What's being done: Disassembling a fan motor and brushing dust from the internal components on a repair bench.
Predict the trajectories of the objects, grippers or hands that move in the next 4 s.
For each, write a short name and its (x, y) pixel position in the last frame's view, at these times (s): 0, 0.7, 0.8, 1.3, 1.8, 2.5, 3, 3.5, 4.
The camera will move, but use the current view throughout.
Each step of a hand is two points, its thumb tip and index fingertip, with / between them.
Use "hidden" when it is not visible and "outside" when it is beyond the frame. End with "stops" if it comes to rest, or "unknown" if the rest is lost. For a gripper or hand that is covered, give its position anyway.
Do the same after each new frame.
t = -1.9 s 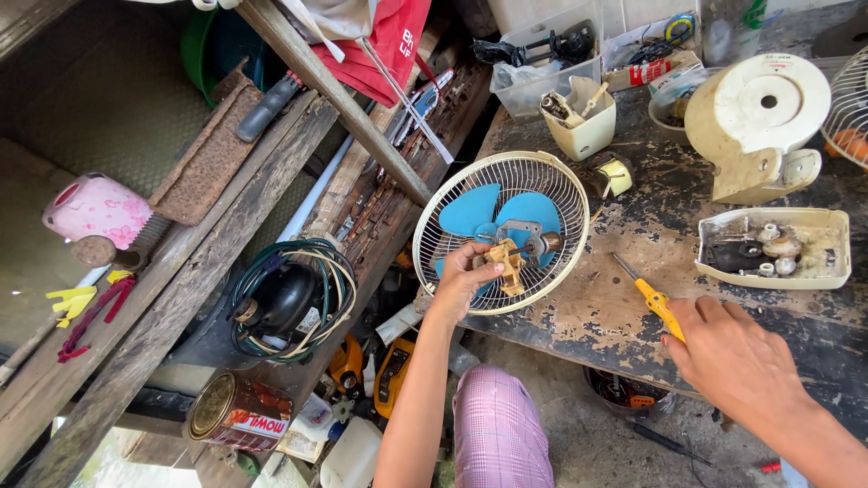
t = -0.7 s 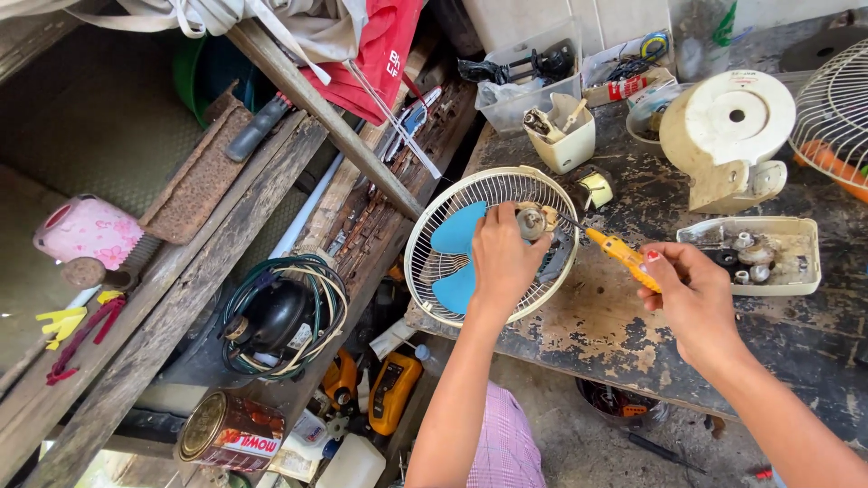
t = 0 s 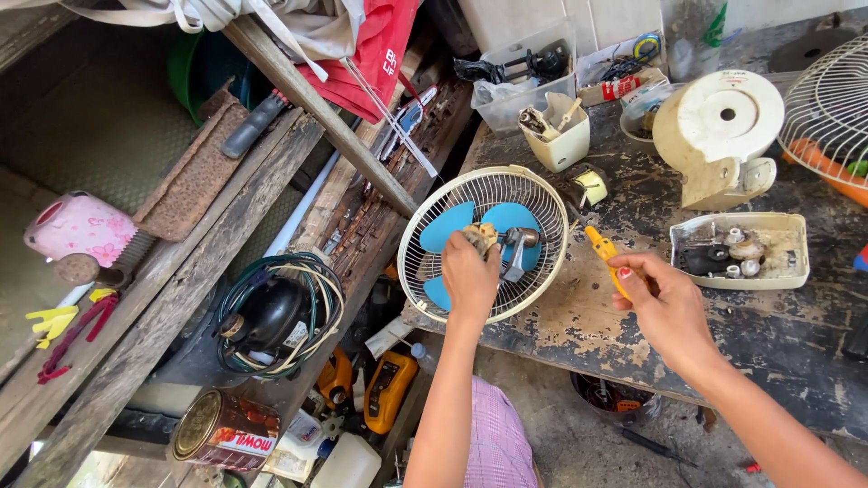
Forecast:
yellow screwdriver: (604, 249) (584, 254) (587, 257) (620, 280) (635, 295) (651, 281) (822, 239) (772, 280) (785, 290)
motor stator with yellow coil: (583, 187) (583, 187) (583, 187) (583, 187) (591, 197) (604, 216) (623, 258) (604, 255) (612, 265)
left hand: (494, 249)/(466, 241) (494, 263)/(441, 225) (490, 258)/(440, 218) (611, 211)/(594, 162) (596, 204)/(602, 173) (590, 225)/(586, 196) (604, 286)/(603, 241) (617, 294)/(605, 236) (612, 313)/(613, 239)
right hand: (620, 275)/(609, 267) (605, 289)/(593, 277) (609, 291)/(596, 280) (637, 317)/(625, 297) (668, 330)/(651, 320) (673, 297)/(663, 289) outside (828, 281)/(831, 262) (832, 282)/(834, 270)

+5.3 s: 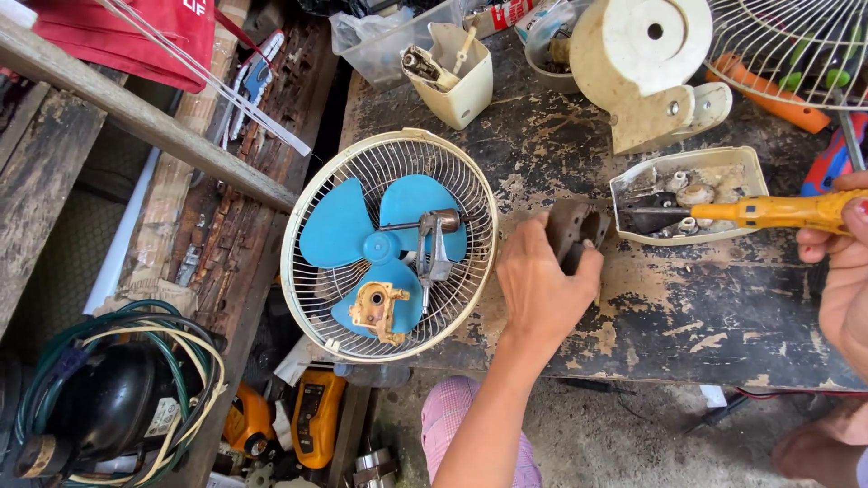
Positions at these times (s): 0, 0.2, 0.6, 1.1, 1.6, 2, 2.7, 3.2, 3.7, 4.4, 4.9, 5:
yellow screwdriver: (773, 211) (776, 211) (778, 233) (744, 262) (728, 273) (717, 277) (791, 228) (744, 247) (726, 260) (716, 271) (701, 275) (695, 277)
motor stator with yellow coil: (576, 232) (574, 215) (570, 228) (567, 236) (567, 239) (568, 237) (549, 231) (572, 258) stops
left hand: (587, 247)/(553, 224) (592, 239)/(545, 207) (571, 260)/(540, 224) (586, 267)/(532, 220) (556, 263)/(535, 228) (559, 262)/(538, 229) (545, 267)/(553, 254) (586, 296)/(534, 224) (592, 301)/(523, 218) (591, 301)/(536, 228) stops
right hand: (847, 207)/(843, 186) (864, 210)/(855, 187) (825, 236)/(822, 206) (769, 268)/(774, 241) (740, 283)/(745, 251) (727, 287)/(737, 257) outside/(865, 202) (799, 245)/(790, 220) (748, 259)/(753, 238) (741, 295)/(753, 253) (725, 294)/(736, 260) (696, 285)/(713, 250)

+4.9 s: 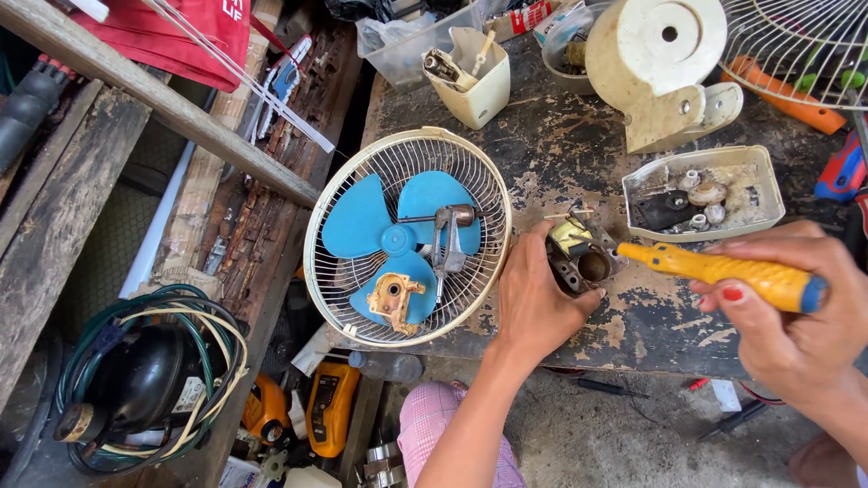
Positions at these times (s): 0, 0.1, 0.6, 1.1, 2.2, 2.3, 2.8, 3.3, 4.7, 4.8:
yellow screwdriver: (708, 268) (702, 271) (698, 266) (736, 256) (714, 274) (721, 279) (692, 265) (703, 277) (733, 254) (736, 259)
left hand: (598, 293)/(551, 224) (599, 295)/(551, 222) (593, 297)/(545, 216) (583, 301)/(540, 208) (580, 277)/(551, 217) (575, 265)/(550, 217) (560, 246)/(547, 220) (566, 253)/(561, 222) (573, 270)/(561, 223) (580, 292)/(565, 224)
right hand: (731, 286)/(743, 255) (703, 278)/(721, 245) (717, 268)/(726, 247) (755, 251)/(765, 234) (729, 279)/(743, 257) (738, 285)/(749, 261) (705, 274)/(720, 246) (713, 294)/(739, 260) (752, 251)/(762, 233) (750, 248)/(763, 235)

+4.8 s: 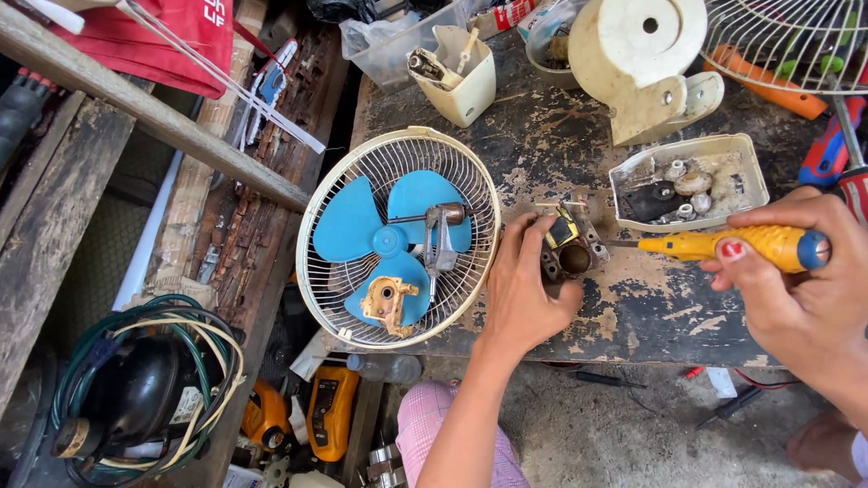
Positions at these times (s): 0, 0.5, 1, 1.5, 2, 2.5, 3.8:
yellow screwdriver: (719, 245) (706, 250) (771, 209) (752, 212) (743, 216) (759, 210) (765, 199)
motor stator with yellow coil: (568, 243) (571, 243) (575, 244) (564, 236) (555, 236) stops
left hand: (569, 285)/(551, 218) (573, 289)/(553, 219) (592, 268)/(551, 230) (526, 245)/(533, 235) (515, 242)/(528, 234) (509, 242)/(528, 235) (504, 237)/(542, 227)
right hand: (731, 234)/(743, 221) (708, 246)/(724, 223) (859, 179)/(841, 179) (830, 183)/(807, 178) (819, 193)/(802, 181) (847, 193)/(832, 178) (841, 163)/(814, 173)

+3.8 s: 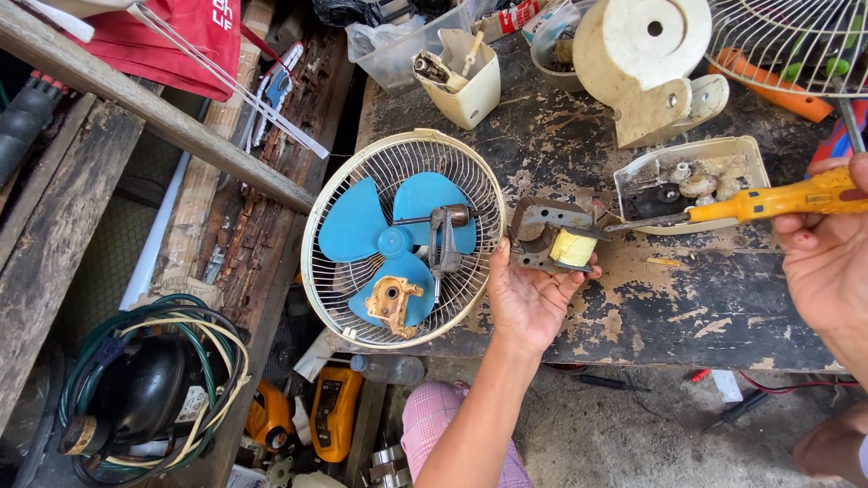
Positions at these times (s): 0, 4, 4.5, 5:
yellow screwdriver: (770, 202) outside hidden hidden
motor stator with yellow coil: (556, 236) (553, 230) (540, 211) (559, 223)
green paintbrush: hidden outside (668, 201) (719, 152)
left hand: (508, 239)/(546, 229) (501, 239)/(543, 226) (524, 232)/(540, 219) (518, 233)/(541, 227)
right hand: (846, 167)/(820, 176) outside (797, 215)/(781, 193) (863, 188)/(860, 175)

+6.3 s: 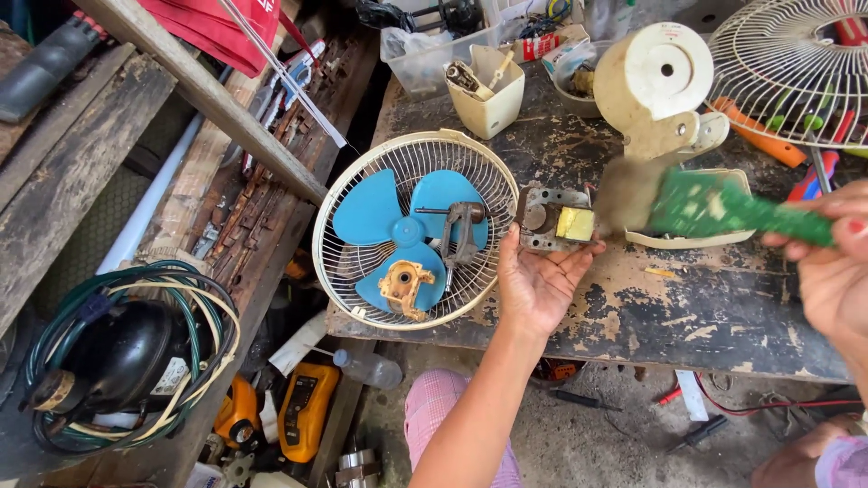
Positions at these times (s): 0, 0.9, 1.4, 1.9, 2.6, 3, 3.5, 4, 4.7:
motor stator with yellow coil: (557, 221) (560, 223) (566, 226) (573, 226) (587, 228) (590, 235) (582, 227) (568, 220) (563, 224)
green paintbrush: (708, 207) (724, 184) (705, 201) (721, 187) (711, 204) (702, 210) (724, 181) (647, 248) (680, 238)
left hand: (520, 222)/(550, 228) (515, 226)/(566, 228) (521, 227)/(563, 229) (529, 228)/(560, 219) (572, 245)/(559, 230) (577, 248)/(564, 234) (547, 228)/(563, 227) (539, 230)/(555, 227) (536, 226)/(550, 237)
right hand: (834, 221)/(827, 213) (853, 198)/(840, 192) (818, 212)/(808, 204) (847, 199)/(841, 191) (842, 207)/(833, 200) (827, 216)/(812, 206) (836, 199)/(828, 192) (743, 260)/(727, 253) (797, 238)/(779, 226)

